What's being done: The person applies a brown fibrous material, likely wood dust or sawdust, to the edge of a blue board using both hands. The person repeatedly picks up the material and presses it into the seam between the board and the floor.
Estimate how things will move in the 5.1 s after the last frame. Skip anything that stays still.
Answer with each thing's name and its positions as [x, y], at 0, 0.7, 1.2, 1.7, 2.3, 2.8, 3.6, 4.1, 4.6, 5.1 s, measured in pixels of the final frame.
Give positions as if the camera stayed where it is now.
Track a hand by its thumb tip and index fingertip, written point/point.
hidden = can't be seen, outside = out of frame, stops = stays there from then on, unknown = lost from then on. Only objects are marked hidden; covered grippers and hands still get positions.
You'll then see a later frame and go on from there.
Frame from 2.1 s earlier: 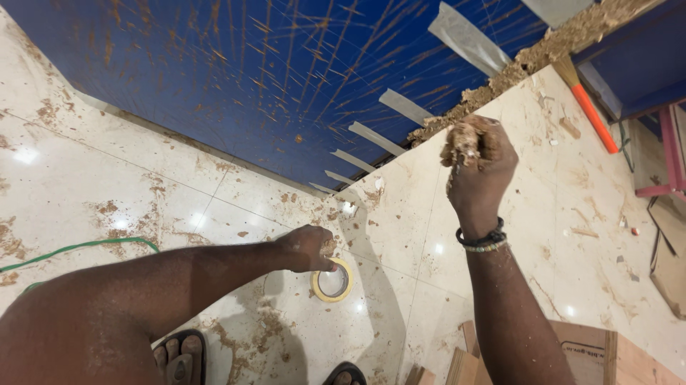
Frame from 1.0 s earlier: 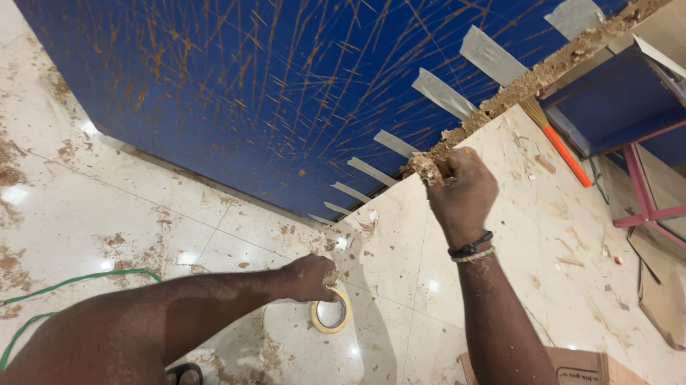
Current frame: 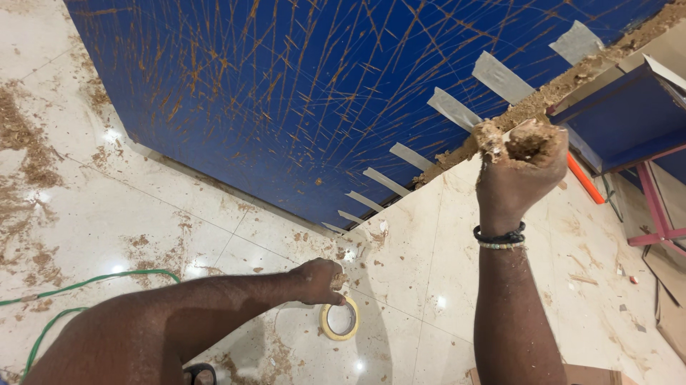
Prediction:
clump of brown sawdust paste: [506, 142] [601, 96] outside [554, 128] [445, 186] [408, 211] [336, 262] [388, 234] [420, 206] [416, 205]
lump of brown sawdust paste: [339, 280] [340, 278] [353, 282] [345, 287] [335, 289] [334, 287] [325, 261] [335, 253] [328, 272] [321, 276]
left hand: [342, 305]/[335, 273] [345, 303]/[337, 272] [357, 304]/[348, 275] [351, 309]/[342, 283] [342, 309]/[333, 280] [339, 303]/[333, 278] [330, 282]/[327, 255] [343, 273]/[333, 244] [332, 292]/[325, 270] [325, 297]/[321, 265]
right hand: [493, 125]/[519, 141] [580, 76]/[608, 98] outside [548, 112]/[555, 121] [444, 175]/[452, 176] [408, 203]/[408, 197] [333, 267]/[334, 250] [388, 224]/[385, 219] [419, 196]/[426, 196] [415, 199]/[422, 196]

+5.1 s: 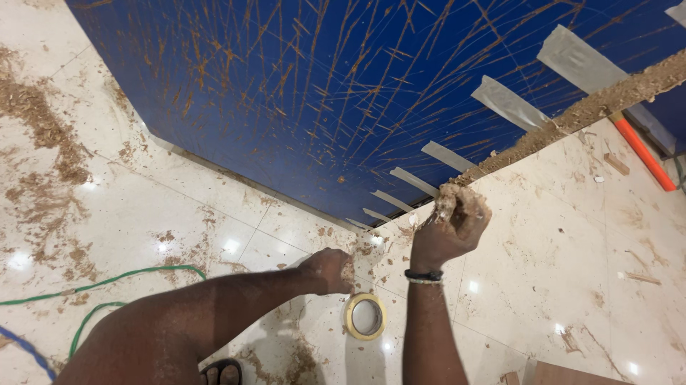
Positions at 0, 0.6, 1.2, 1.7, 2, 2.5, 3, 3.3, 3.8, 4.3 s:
clump of brown sawdust paste: [451, 201] [455, 199] [459, 204] [447, 202] [454, 201] [448, 203] [465, 191] [556, 176] [446, 198] [436, 219]
lump of brown sawdust paste: [347, 271] [346, 275] [347, 276] [346, 273] [348, 275] [340, 276] [342, 282] stops
left hand: [351, 292]/[347, 258] [350, 294]/[346, 265] [352, 294]/[345, 263] [348, 292]/[342, 262] [352, 299]/[347, 265] [342, 296]/[339, 264] [344, 299]/[340, 269] [342, 299]/[340, 269] [340, 300]/[337, 271] [342, 303]/[339, 276]
right hand: [451, 195]/[459, 191] [451, 190]/[464, 189] [452, 193]/[468, 190] [448, 190]/[449, 188] [476, 200]/[471, 185] [445, 190]/[457, 195] [465, 179]/[496, 186] [557, 154]/[563, 167] [440, 195]/[452, 183] [430, 209]/[438, 205]

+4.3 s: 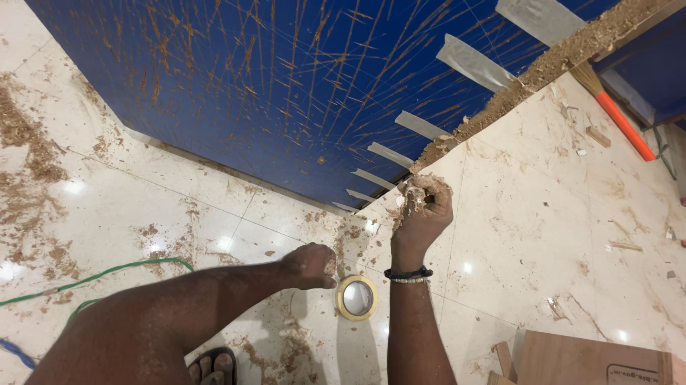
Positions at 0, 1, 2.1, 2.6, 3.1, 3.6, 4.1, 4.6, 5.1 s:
clump of brown sawdust paste: [418, 196] [450, 159] [517, 116] [459, 174] [462, 144] [411, 181] [418, 171] [426, 186] [364, 241]
lump of brown sawdust paste: [330, 267] [336, 262] [345, 257] [351, 258] [343, 267] [333, 270] [330, 275] [325, 275] [334, 237]
left hand: [332, 287]/[329, 260] [341, 282]/[336, 253] [347, 278]/[343, 247] [353, 279]/[348, 248] [343, 289]/[343, 260] [333, 291]/[327, 264] [330, 292]/[327, 269] [327, 292]/[324, 265] [330, 251]/[336, 221]
right hand: [413, 186]/[420, 182] [446, 145]/[465, 152] [518, 101]/[516, 101] [456, 159]/[457, 157] [451, 140]/[459, 130] [405, 176]/[411, 170] [411, 163]/[456, 162] [424, 173]/[428, 170] [363, 245]/[354, 226]

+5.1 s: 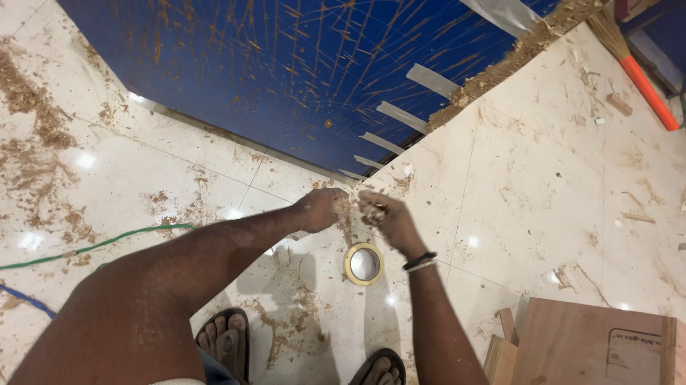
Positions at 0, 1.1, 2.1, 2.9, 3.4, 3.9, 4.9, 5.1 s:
clump of brown sawdust paste: [371, 210] [412, 184] [430, 157] [476, 149] [418, 170] [419, 163] [419, 154] [412, 160]
lump of brown sawdust paste: [341, 205] [332, 209] [326, 222] [333, 218] [333, 221] stops
left hand: [337, 219]/[342, 190] [339, 220]/[330, 203] [329, 233]/[324, 214] [336, 231]/[332, 210] [335, 234]/[332, 215] [329, 240]/[326, 222] stops
right hand: [370, 214]/[361, 195] [416, 182]/[422, 171] [427, 144]/[435, 153] [475, 135]/[479, 132] [415, 163]/[421, 154] [415, 152]/[421, 150] [410, 147]/[422, 143] [406, 159]/[419, 144]

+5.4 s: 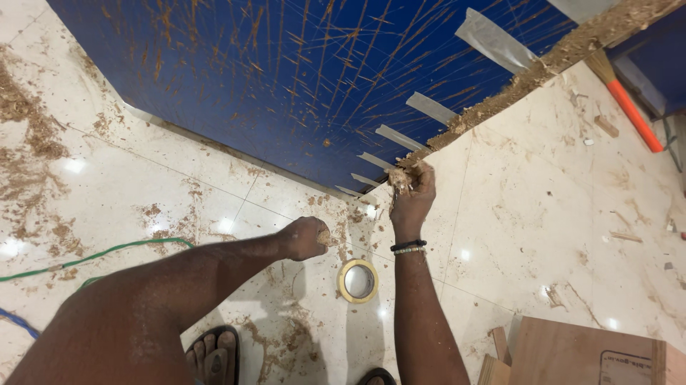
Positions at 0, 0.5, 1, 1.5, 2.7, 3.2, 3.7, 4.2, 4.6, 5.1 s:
clump of brown sawdust paste: [402, 179] [413, 186] [338, 228] [343, 229] [408, 190] [413, 182] [427, 172] [427, 192] [429, 167] [397, 178]
lump of brown sawdust paste: [324, 237] [323, 239] [327, 222] [331, 223] [329, 220] [321, 229] [324, 228] [336, 220] [320, 227] [321, 227]
left hand: [325, 250]/[322, 231] [326, 252]/[323, 234] [331, 245]/[330, 207] [337, 239]/[327, 217] [335, 227]/[324, 218] [327, 235]/[317, 233] [332, 235]/[321, 228] [343, 227]/[331, 218] [328, 234]/[317, 229] [329, 235]/[318, 225]
right hand: [396, 173]/[406, 166] [415, 182]/[409, 173] [336, 234]/[332, 217] [342, 232]/[339, 218] [405, 185]/[413, 177] [418, 183]/[423, 174] [426, 165]/[438, 160] [427, 182]/[431, 177] [421, 158]/[436, 158] [397, 184]/[405, 174]

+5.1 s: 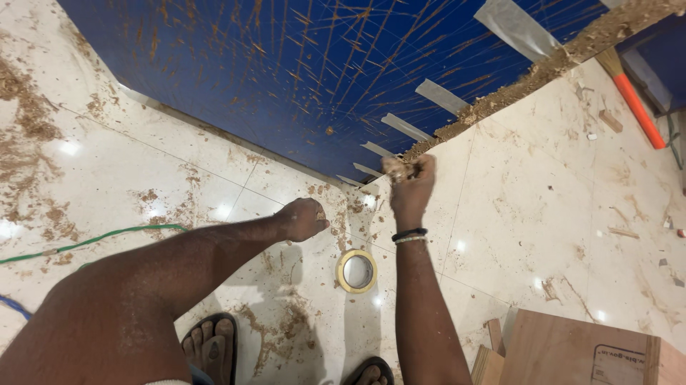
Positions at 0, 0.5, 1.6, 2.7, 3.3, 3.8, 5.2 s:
clump of brown sawdust paste: [399, 169] [394, 203] [357, 252] [323, 225] [382, 196] [392, 190] [418, 173]
lump of brown sawdust paste: [320, 216] [337, 220] [314, 212] [312, 222] [322, 213] [315, 220] [315, 220]
left hand: [328, 224]/[317, 214] [347, 202]/[336, 216] [327, 198]/[316, 219] [327, 210]/[320, 209] [329, 201]/[317, 196] [323, 208]/[309, 202] [325, 213]/[311, 204]
right hand: [398, 175]/[407, 165] [403, 189]/[388, 192] [402, 232]/[367, 228] [321, 231]/[325, 213] [381, 191]/[384, 180] [394, 188]/[396, 183] [425, 175]/[427, 171]

